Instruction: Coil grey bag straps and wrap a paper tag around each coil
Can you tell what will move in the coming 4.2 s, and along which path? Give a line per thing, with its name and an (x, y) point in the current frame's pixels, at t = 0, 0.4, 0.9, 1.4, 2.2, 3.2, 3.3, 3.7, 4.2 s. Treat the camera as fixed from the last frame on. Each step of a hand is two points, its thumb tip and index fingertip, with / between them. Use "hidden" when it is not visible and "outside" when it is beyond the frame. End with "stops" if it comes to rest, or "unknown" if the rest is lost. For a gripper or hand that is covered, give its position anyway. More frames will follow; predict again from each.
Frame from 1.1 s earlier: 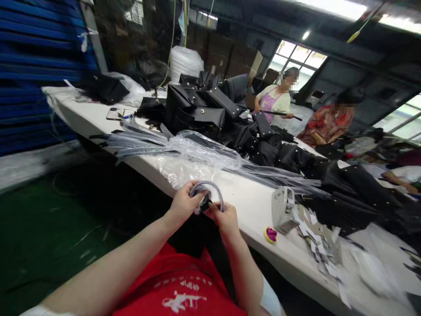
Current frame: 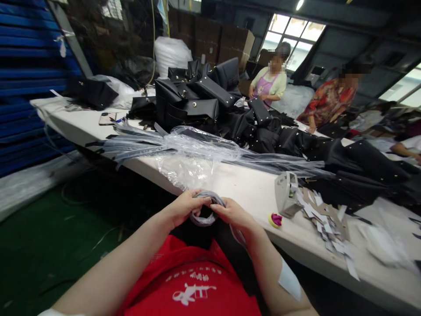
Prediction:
grey plastic-sleeved bag strap: (205, 208) (199, 193) (210, 215) (208, 196) (207, 200) (207, 233) (208, 222) (215, 238) (211, 254)
left hand: (211, 200)/(210, 200) (201, 177)/(200, 176) (215, 208)/(213, 202) (198, 186)/(205, 190) (203, 183)/(205, 193) (221, 220)/(221, 216) (217, 206)/(216, 206) (219, 215)/(219, 220) (220, 231)/(218, 237)
right hand: (213, 206)/(212, 211) (216, 195)/(210, 202) (213, 215)/(213, 218) (205, 207)/(202, 206) (211, 203)/(211, 207) (213, 233)/(216, 231) (210, 226)/(211, 225) (217, 236)/(219, 237) (221, 249)/(224, 254)

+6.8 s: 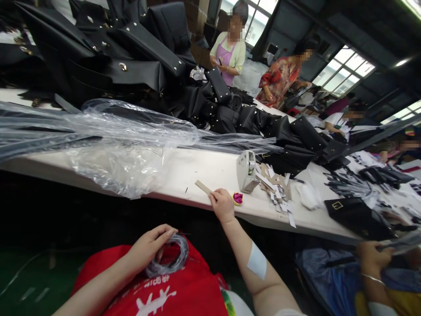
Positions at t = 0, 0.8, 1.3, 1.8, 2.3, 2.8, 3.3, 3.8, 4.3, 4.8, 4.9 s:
grey plastic-sleeved bag strap: (168, 255) (169, 255) (166, 260) (162, 265) (158, 271) (167, 262) (170, 263) (167, 261) (168, 260) (170, 242) (168, 243)
white and brown paper tag: (205, 189) (205, 188) (206, 186) (206, 192) (191, 215) (174, 242) (177, 236) (175, 233) (173, 239) (179, 229) (175, 231)
right hand: (211, 196)/(210, 195) (211, 193)/(211, 195) (213, 191)/(214, 189) (216, 195)/(216, 198) (166, 254)/(171, 251) (181, 243)/(185, 244) (173, 227)/(174, 235) (178, 227)/(174, 231) (180, 238)/(178, 238) (207, 222)/(200, 213) (238, 196)/(236, 189)

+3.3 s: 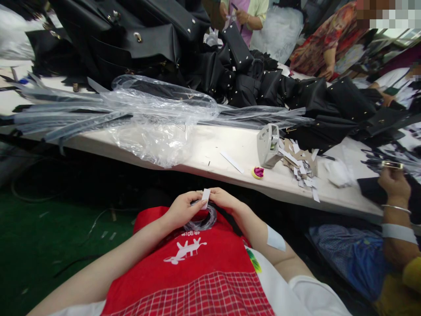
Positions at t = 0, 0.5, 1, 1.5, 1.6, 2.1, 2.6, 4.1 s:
grey plastic-sleeved bag strap: (201, 218) (199, 216) (200, 215) (201, 201) (199, 201) (210, 200) (205, 191) (187, 198)
white and brown paper tag: (205, 198) (203, 196) (202, 200) (207, 192) (204, 193) (213, 193) (210, 184) (192, 186)
left hand: (207, 201)/(209, 204) (204, 198)/(204, 203) (207, 203)/(202, 199) (208, 189)/(206, 188) (208, 189)/(206, 186) (216, 188)/(212, 185) (209, 183)/(206, 179) (191, 174)/(190, 175)
right hand: (201, 191)/(202, 198) (206, 191)/(202, 195) (207, 200)/(206, 200) (231, 187)/(225, 179) (261, 166)/(259, 160) (282, 153)/(278, 157) (260, 167)/(257, 171) (207, 188)/(206, 186)

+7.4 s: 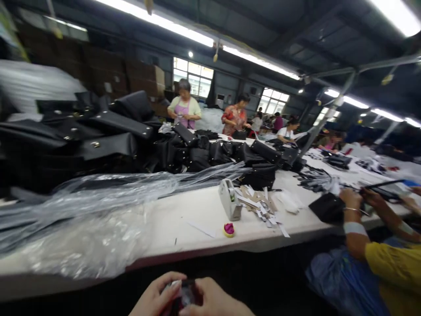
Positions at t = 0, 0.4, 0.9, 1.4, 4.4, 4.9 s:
grey plastic-sleeved bag strap: (185, 297) (195, 278) (157, 190) (138, 206) hidden hidden
grey plastic-sleeved bag strap: hidden hidden hidden hidden (177, 180) (165, 273)
white and brown paper tag: (176, 284) (195, 261) (150, 190) hidden hidden hidden
crumpled clear plastic bag: (97, 226) (97, 226) (101, 231) (115, 233) (278, 196) (278, 196)
right hand: outside/(177, 309) (197, 276)/(193, 263) (167, 202)/(164, 193) (187, 246)/(184, 247) unknown

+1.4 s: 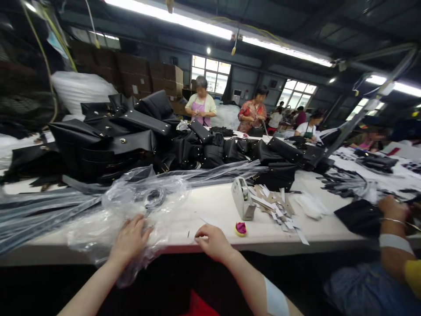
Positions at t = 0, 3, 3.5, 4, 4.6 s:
grey plastic-sleeved bag strap: hidden (190, 175) (177, 261) (177, 257) (216, 239)
crumpled clear plastic bag: (135, 219) (294, 197) stops
left hand: (150, 228)/(147, 222) (195, 181)/(194, 184) unknown

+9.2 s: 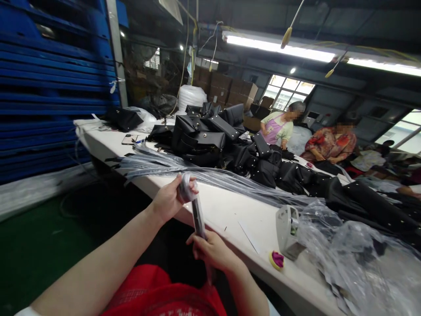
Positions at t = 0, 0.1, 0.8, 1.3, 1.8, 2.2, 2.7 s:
grey plastic-sleeved bag strap: (189, 193) (193, 196) (195, 246) (197, 282) (193, 279) (190, 284) (192, 280)
white and brown paper tag: (248, 238) (248, 238) (248, 238) (248, 238) (245, 229) (209, 250) (237, 227)
left hand: (186, 177)/(196, 184) (196, 190)/(201, 195) (204, 219)/(202, 247) (207, 259)/(209, 265) (204, 256)/(196, 267) (201, 258)/(202, 266) (202, 255)/(204, 262)
right hand: (195, 234)/(190, 241) (194, 236)/(185, 246) (207, 238)/(198, 241) (217, 251)/(215, 262) (250, 236)/(249, 237) (222, 249)/(221, 253) (242, 235)/(242, 235)

